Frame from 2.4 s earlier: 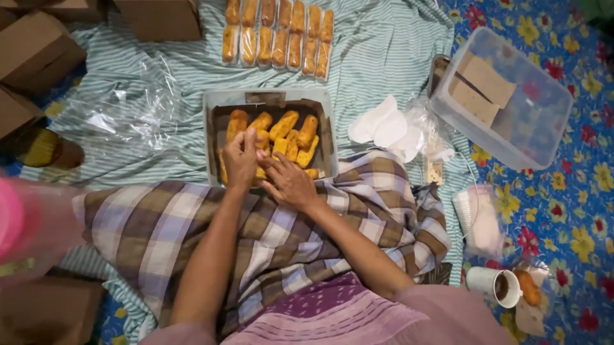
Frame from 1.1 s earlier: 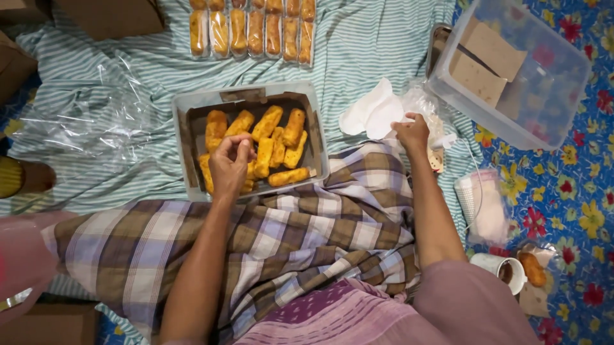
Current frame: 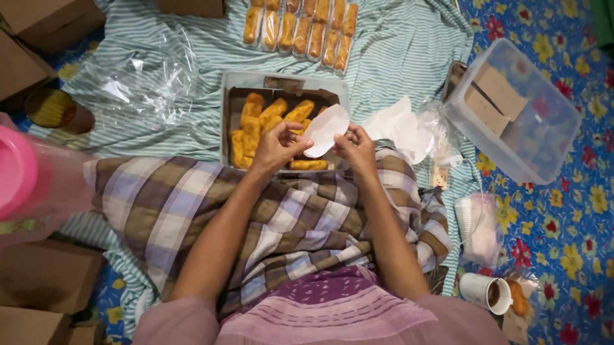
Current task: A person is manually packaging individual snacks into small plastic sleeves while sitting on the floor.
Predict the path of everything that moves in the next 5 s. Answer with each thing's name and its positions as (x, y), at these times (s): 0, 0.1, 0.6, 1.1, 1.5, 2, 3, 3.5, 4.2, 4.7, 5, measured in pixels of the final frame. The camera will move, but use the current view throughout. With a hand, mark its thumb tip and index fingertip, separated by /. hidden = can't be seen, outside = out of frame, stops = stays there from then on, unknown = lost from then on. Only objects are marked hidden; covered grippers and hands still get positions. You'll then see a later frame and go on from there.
white oval paper liner: (325, 130) (319, 132) (302, 129) (302, 131) stops
left hand: (309, 144)/(300, 127) (304, 143)/(297, 131) (286, 137)/(284, 133) (289, 144)/(285, 135) (289, 145)/(282, 135) (286, 144)/(279, 137) (247, 121)/(245, 120) (248, 117)/(246, 115) (250, 115)/(246, 110) (248, 117)/(244, 113) (240, 116)/(237, 113)
right hand: (337, 136)/(344, 126) (332, 137)/(339, 128) (363, 137)/(364, 126) (372, 137)/(363, 128) (371, 137)/(362, 127) (371, 136)/(363, 126) (372, 137)/(364, 127) (372, 136)/(363, 126) (370, 135)/(362, 125) (369, 133)/(362, 123) (350, 114)/(347, 103)

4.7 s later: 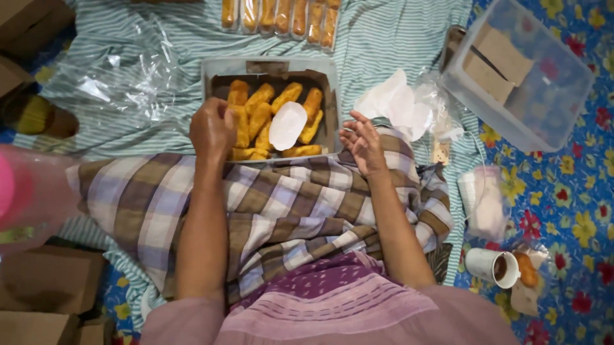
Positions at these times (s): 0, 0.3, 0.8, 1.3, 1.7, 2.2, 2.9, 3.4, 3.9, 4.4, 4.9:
golden fried snack: (240, 124) (240, 124) (240, 124) (240, 124) (238, 117) (239, 112) (242, 112) (246, 109) (247, 108) (262, 106) (293, 114)
left hand: (231, 114)/(226, 109) (222, 114)/(218, 110) (223, 115)/(217, 110) (233, 122)/(227, 117) (237, 126)/(229, 120) (244, 135)/(234, 125) (253, 142)/(235, 122) (248, 136)/(235, 120) (250, 139)/(237, 120) (275, 137)/(262, 118) (296, 133)/(285, 122)
right hand: (361, 123)/(354, 111) (339, 104)/(336, 92) (257, 109)/(247, 94) (247, 118)/(243, 104) (248, 122)/(244, 109) (245, 124)/(243, 110) (248, 120)/(244, 105) (249, 119)/(245, 104) (247, 115)/(243, 99) (275, 114)/(273, 99) (297, 120)/(296, 109)

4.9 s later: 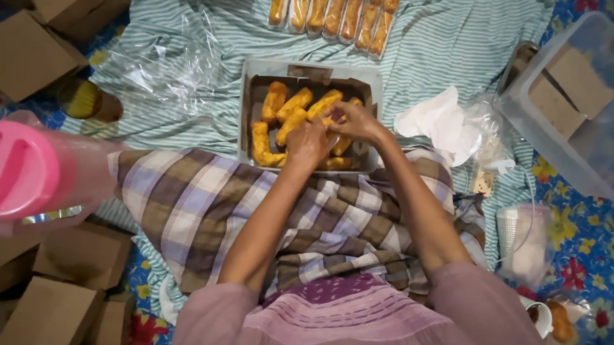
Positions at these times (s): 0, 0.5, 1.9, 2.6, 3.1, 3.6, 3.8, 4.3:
golden fried snack: (324, 125) (330, 133) (330, 134) (325, 138) (322, 143) stops
left hand: (326, 142)/(316, 129) (323, 138)/(316, 131) (323, 141)/(318, 136) (321, 145)/(306, 130) (301, 140)/(302, 108) (293, 119)/(301, 95) (288, 125)/(329, 105) (223, 103)/(252, 77)
right hand: (328, 128)/(328, 116) (334, 124)/(335, 113) (343, 121)/(340, 111) (342, 115)/(340, 102) (320, 121)/(320, 99) (303, 98)/(308, 73) (319, 78)/(338, 51) (229, 181)/(251, 132)

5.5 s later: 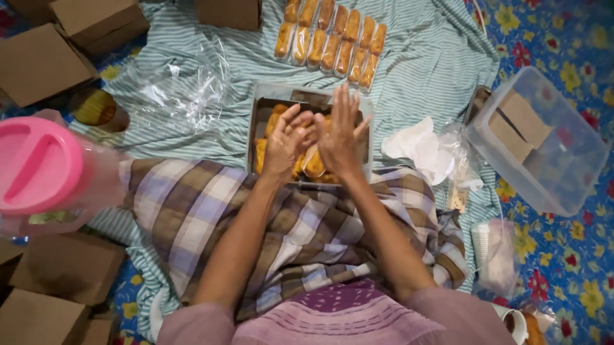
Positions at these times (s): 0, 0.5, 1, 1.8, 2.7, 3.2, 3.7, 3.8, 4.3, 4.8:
left hand: (305, 129)/(296, 105) (272, 118)/(321, 113) (267, 124)/(316, 113) (302, 132)/(303, 132) (323, 144)/(322, 149) (327, 146)/(326, 148) (327, 149)/(324, 149) stops
right hand: (319, 114)/(338, 87) (291, 133)/(296, 102) (298, 132)/(306, 105) (312, 207)/(307, 191) (459, 184)/(466, 167) (462, 179)/(464, 176) (484, 179)/(490, 179) (485, 178)/(490, 178) (467, 180)/(473, 176) (462, 177)/(473, 176)

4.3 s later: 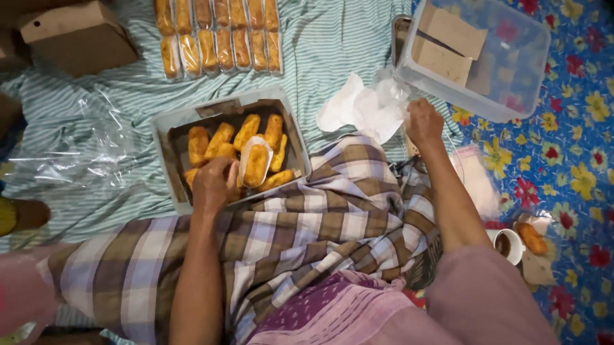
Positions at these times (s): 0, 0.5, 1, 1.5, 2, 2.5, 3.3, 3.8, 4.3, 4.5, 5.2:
small clear plastic sleeve: (389, 101) (383, 94) (343, 117) (341, 117) (390, 83) (350, 91) (279, 142) (290, 165) (303, 147) (313, 134) (285, 162)
left hand: (237, 165)/(235, 164) (238, 166)/(236, 166) (239, 165)/(236, 162) (328, 147)/(335, 118) (326, 146)/(325, 146) (292, 168)/(291, 157) (258, 178)/(254, 175) (270, 187)/(265, 182) (254, 172)/(248, 166) (247, 169)/(240, 158) (261, 181)/(253, 168)
right hand: (407, 118)/(411, 111) (394, 121)/(404, 116) (363, 143)/(369, 137) (360, 137)/(365, 132) (425, 88)/(425, 92) (399, 108)/(394, 110) (332, 137)/(327, 129) (302, 152)/(302, 142) (367, 114)/(371, 111) (379, 114)/(393, 103) (310, 141)/(309, 141)

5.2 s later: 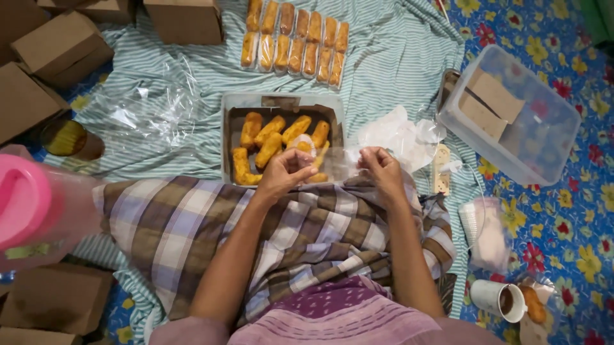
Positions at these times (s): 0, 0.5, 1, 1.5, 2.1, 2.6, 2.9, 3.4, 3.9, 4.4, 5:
small clear plastic sleeve: (338, 163) (342, 160) (330, 159) (333, 160) (330, 163) (333, 185) (332, 214) (329, 190) stops
left hand: (315, 172)/(311, 160) (307, 162)/(303, 157) (301, 147)/(300, 140) (305, 150)/(304, 152) (302, 148)/(300, 145) (304, 158)/(296, 154) (314, 176)/(313, 170) (310, 159)/(308, 152) (312, 158)/(309, 153) (310, 157)/(307, 154) (307, 153)/(306, 152)
right hand: (365, 151)/(363, 152) (381, 153)/(381, 155) (370, 145)/(373, 150) (365, 147)/(366, 152) (372, 149)/(368, 150) (384, 149)/(376, 148) (330, 174)/(325, 168) (341, 157)/(342, 145) (340, 150)/(338, 151) (339, 150)/(338, 153) (338, 157)/(337, 158)

